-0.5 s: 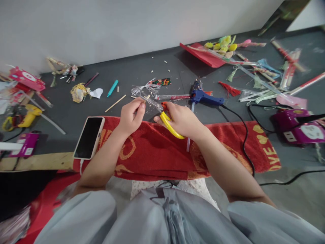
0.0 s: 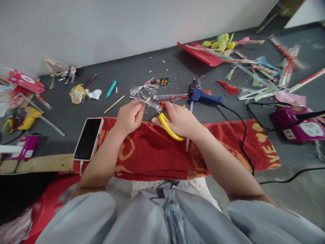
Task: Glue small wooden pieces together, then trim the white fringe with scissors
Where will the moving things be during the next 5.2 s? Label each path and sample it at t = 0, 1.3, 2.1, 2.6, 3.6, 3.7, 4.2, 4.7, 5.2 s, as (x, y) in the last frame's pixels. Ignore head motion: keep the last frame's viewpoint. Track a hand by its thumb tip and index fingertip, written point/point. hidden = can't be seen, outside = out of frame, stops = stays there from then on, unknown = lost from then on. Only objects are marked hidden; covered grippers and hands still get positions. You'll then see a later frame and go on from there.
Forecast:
left hand: (143, 107)/(142, 114) (174, 137)/(160, 100) (170, 138)/(160, 104) (159, 124)/(152, 96) (144, 105)/(143, 114) (144, 105)/(143, 114) (145, 106)/(145, 112) (145, 105)/(143, 113) (143, 108)/(147, 112)
right hand: (150, 119)/(162, 112) (151, 106)/(159, 122) (145, 112)/(156, 120) (147, 111)/(160, 118) (150, 117)/(163, 110) (150, 117)/(163, 109) (150, 118)/(162, 109) (152, 116)/(164, 115) (149, 120)/(162, 111)

